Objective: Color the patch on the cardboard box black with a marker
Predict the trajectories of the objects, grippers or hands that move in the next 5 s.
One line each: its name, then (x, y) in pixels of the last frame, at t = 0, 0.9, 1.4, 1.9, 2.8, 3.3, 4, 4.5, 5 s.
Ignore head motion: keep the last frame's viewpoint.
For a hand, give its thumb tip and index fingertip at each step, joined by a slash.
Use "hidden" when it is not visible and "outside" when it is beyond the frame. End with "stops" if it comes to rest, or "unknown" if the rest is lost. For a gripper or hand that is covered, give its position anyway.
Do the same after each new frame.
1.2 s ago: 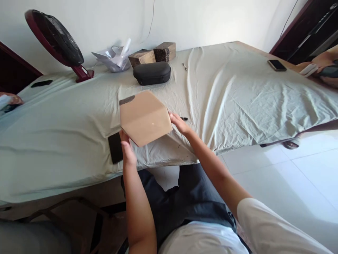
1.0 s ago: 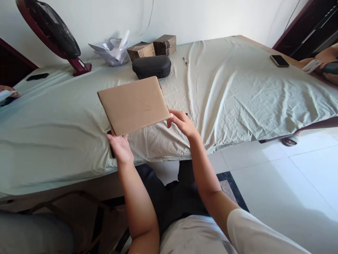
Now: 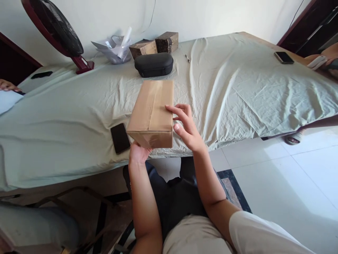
cardboard box with black scribbled patch: (152, 115) (158, 111) (167, 113) (164, 108) (154, 116) (147, 128) (144, 131) (144, 130) (145, 128)
black marker: (185, 103) (185, 103) (185, 103) (185, 103) (185, 103) (185, 103) (179, 110) (174, 109) (158, 108)
left hand: (140, 131)/(148, 128) (148, 131)/(148, 124) (127, 152)/(139, 128) (150, 137)/(145, 124) (139, 133)/(138, 133) (138, 143)/(128, 126) (131, 137)/(129, 127) (131, 134)/(129, 123) (133, 129)/(125, 119)
right hand: (174, 126)/(164, 105) (166, 123)/(172, 117) (189, 110)/(174, 108) unknown

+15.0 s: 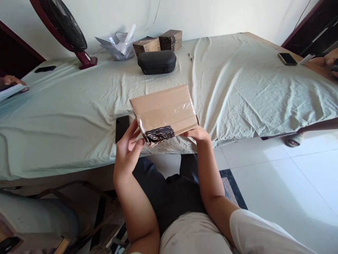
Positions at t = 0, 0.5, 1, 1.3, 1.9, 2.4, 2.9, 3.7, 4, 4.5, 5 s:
cardboard box with black scribbled patch: (164, 114) (151, 114) (151, 118) (144, 124) (150, 121) (151, 120) (153, 119) (158, 117) (157, 118) (157, 118) (152, 119)
black marker: hidden (186, 114) (186, 114) (177, 109) (177, 104) (181, 108) (147, 111) (151, 131) (149, 131) (159, 125) (191, 105)
left hand: (144, 139)/(138, 118) (144, 133)/(139, 119) (140, 145)/(136, 122) (141, 134)/(132, 122) (137, 128)/(135, 118) (139, 126)/(138, 117) unknown
right hand: (177, 134)/(173, 125) (168, 133)/(166, 101) (173, 117)/(164, 106) (171, 109)/(171, 104) (175, 104)/(174, 105) (183, 109)/(176, 104) (144, 117)/(142, 106) (144, 131)/(138, 128) (145, 131)/(135, 129) (153, 124)/(144, 117) (183, 110)/(184, 96)

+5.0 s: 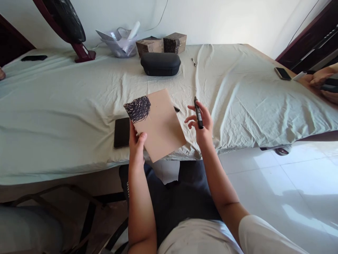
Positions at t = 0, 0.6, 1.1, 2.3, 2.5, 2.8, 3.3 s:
cardboard box with black scribbled patch: (156, 124) (142, 123) (142, 125) (144, 114) (147, 108) (148, 107) (149, 106)
black marker: (199, 114) (189, 116) (183, 114) stops
black-screen smartphone: (121, 133) (121, 133) (121, 133) (121, 133) (124, 130) (126, 129) (120, 121)
left hand: (146, 132)/(136, 117) (134, 134)/(125, 120) (134, 135)/(124, 119) unknown
right hand: (192, 118)/(192, 103) (189, 121)/(186, 111) (186, 117)/(180, 112) (167, 129)/(155, 111) (167, 126)/(161, 103) unknown

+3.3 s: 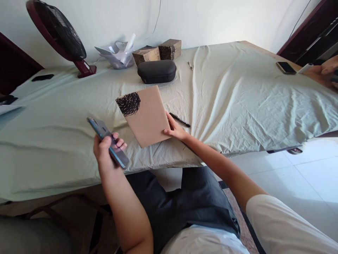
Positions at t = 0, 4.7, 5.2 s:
cardboard box with black scribbled patch: (146, 116) (163, 137) (165, 126)
black-screen smartphone: (108, 142) (124, 148) (124, 148)
left hand: (110, 135)/(109, 131) (102, 178)/(131, 153) (149, 157)/(140, 140)
right hand: (163, 132)/(160, 110) (184, 130)/(166, 124) (178, 140)/(170, 129)

